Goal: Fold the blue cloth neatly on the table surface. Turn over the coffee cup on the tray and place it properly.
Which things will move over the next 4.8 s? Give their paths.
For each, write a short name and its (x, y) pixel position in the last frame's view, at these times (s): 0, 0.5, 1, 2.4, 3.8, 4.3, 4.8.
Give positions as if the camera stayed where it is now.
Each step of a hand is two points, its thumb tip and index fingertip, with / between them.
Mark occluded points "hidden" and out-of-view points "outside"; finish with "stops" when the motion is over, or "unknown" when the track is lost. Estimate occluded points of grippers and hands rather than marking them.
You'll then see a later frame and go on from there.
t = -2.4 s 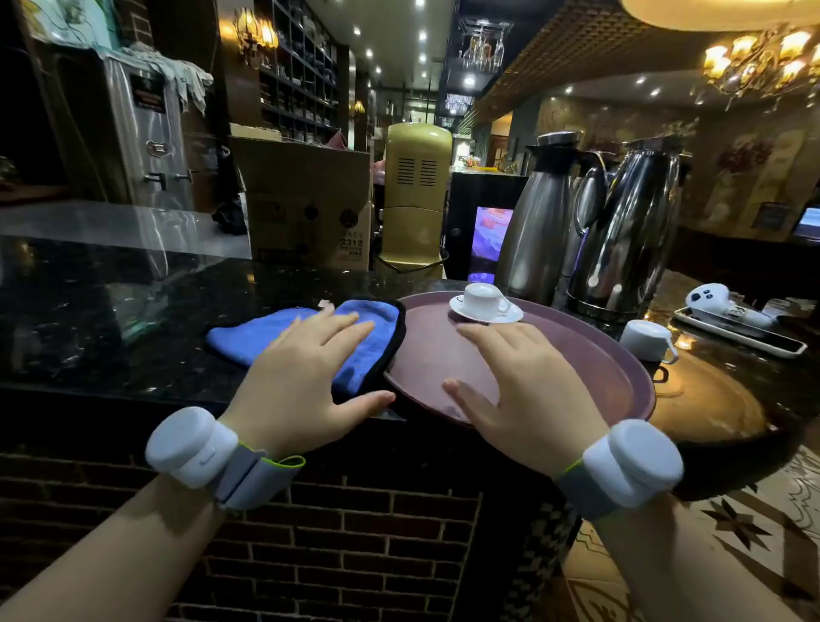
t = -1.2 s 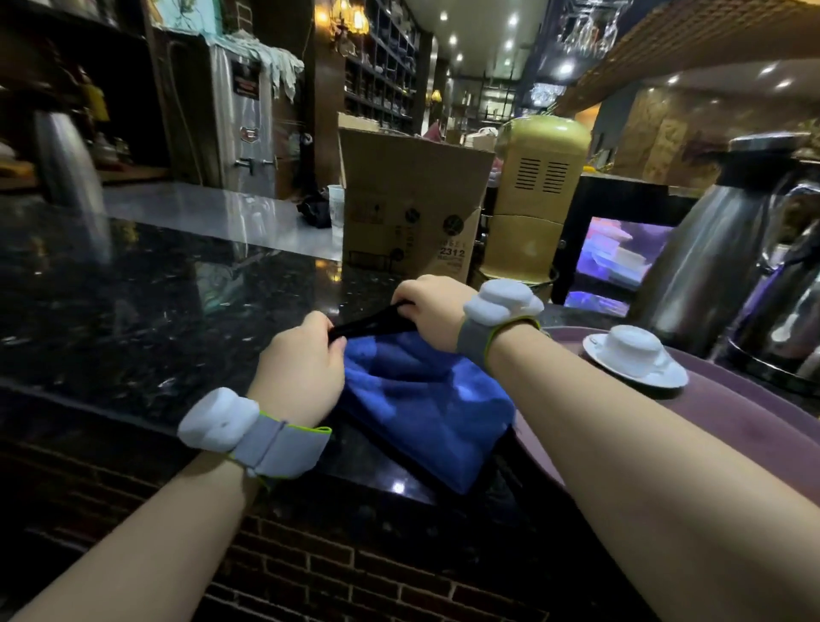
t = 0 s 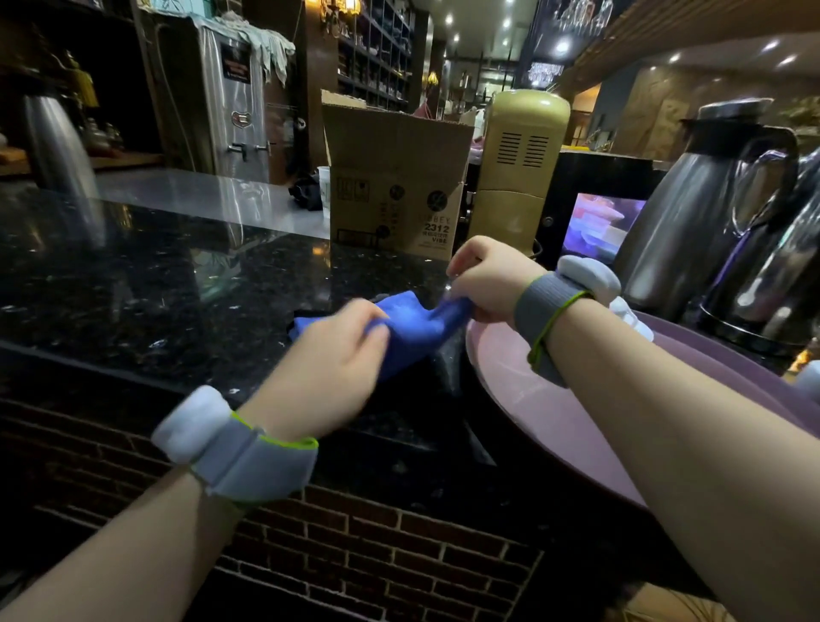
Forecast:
blue cloth: (400, 331) (372, 325) (377, 312) (326, 310) stops
white coffee cup: (600, 312) (600, 312) (600, 312) (606, 313) (586, 364) (588, 363) (626, 336)
white saucer: (638, 331) (638, 331) (638, 331) (607, 327) (583, 380) stops
left hand: (385, 323)/(390, 328) (308, 305)/(291, 298) (327, 285)/(346, 271) (567, 319)/(576, 319) (539, 380)/(544, 382) (578, 389)/(570, 332) (621, 355)/(603, 321)
right hand: (451, 291)/(444, 275) (412, 285)/(408, 277) (421, 300)/(439, 267) (641, 341)/(649, 341) (618, 366)/(641, 390) (636, 372)/(623, 365) (644, 332)/(660, 338)

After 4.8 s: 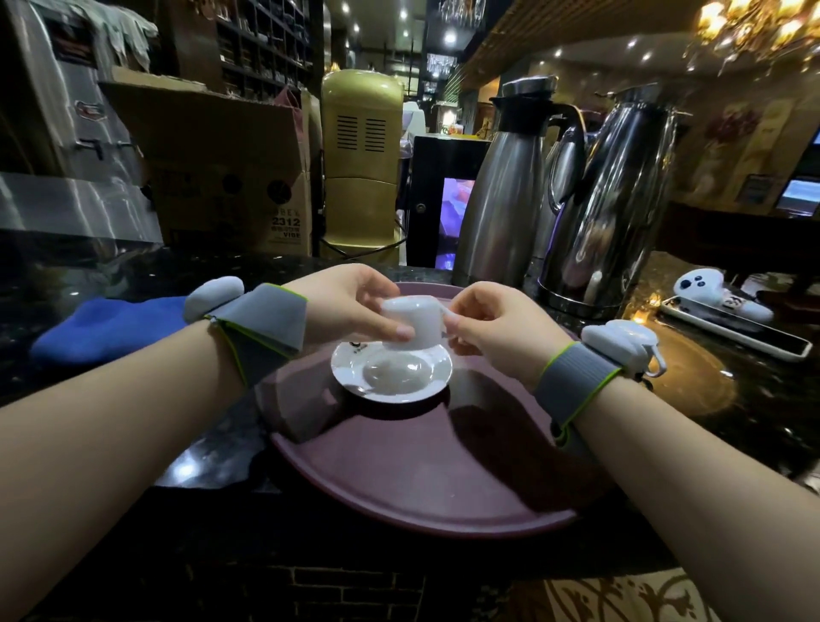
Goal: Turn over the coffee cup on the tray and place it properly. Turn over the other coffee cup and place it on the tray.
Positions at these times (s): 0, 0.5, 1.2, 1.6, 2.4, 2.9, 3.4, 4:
white coffee cup: (413, 322) (428, 320) (390, 346) (392, 347) (486, 320) (485, 324) (494, 327) (494, 327)
left hand: (410, 342)/(407, 308) (387, 330)/(420, 318) (387, 374)/(392, 337) (384, 388)/(391, 337) (471, 349)/(469, 322) (472, 360)/(468, 329) (546, 311)/(524, 261) (633, 364)/(617, 311)
right hand: (439, 315)/(447, 319) (466, 313)/(458, 313) (420, 340)/(424, 349) (420, 358)/(418, 346) (509, 324)/(512, 327) (505, 329)/(508, 330) (550, 325)/(550, 303) (650, 362)/(660, 350)

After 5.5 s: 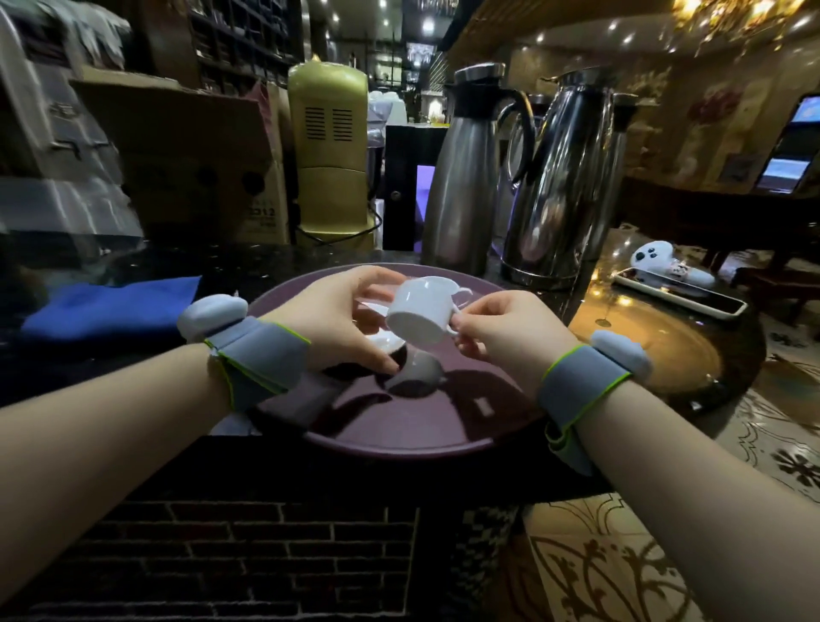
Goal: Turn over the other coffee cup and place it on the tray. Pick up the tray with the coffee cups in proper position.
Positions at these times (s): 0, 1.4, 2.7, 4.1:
white coffee cup: (439, 292) (439, 292) (439, 292) (245, 271)
white coffee cup: (422, 310) (449, 324) (448, 342) (243, 337)
white saucer: (372, 344) (372, 344) (372, 344) (134, 338)
round purple tray: (395, 365) (395, 365) (395, 365) (211, 377)
left hand: (392, 370)/(415, 290) (442, 351)/(441, 310) (436, 359)/(429, 287) outside
right hand: (451, 322)/(455, 335) (485, 328)/(481, 339) (489, 338)/(479, 325) (369, 313)/(373, 281)

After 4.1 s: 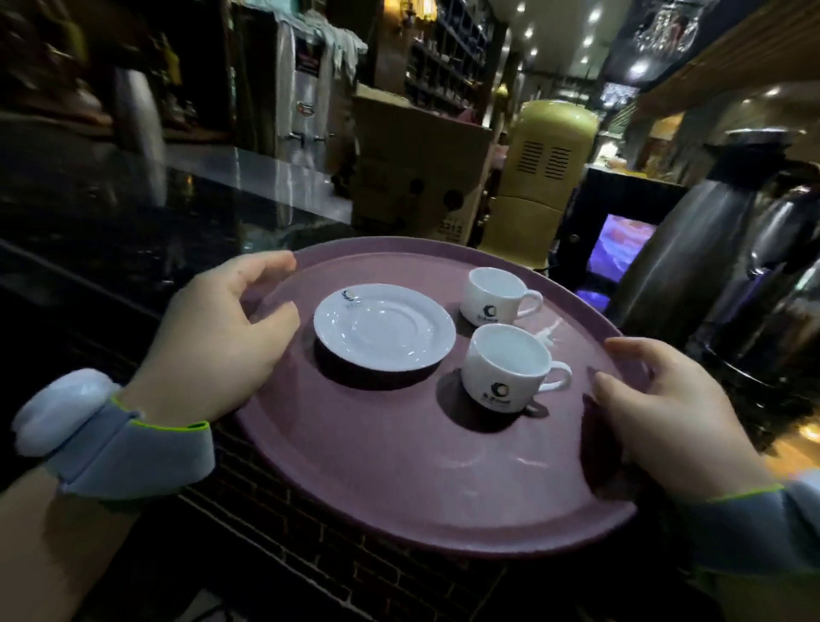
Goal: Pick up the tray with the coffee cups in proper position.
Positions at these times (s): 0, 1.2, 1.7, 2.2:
white coffee cup: (493, 298) outside outside outside
white coffee cup: (505, 368) outside outside (13, 171)
white saucer: (384, 327) outside outside outside
round purple tray: (436, 385) outside outside outside
left hand: (295, 301)/(303, 251) outside outside outside
right hand: (592, 374)/(595, 339) (19, 191)/(44, 173) (34, 178)/(65, 169) (46, 180)/(76, 177)

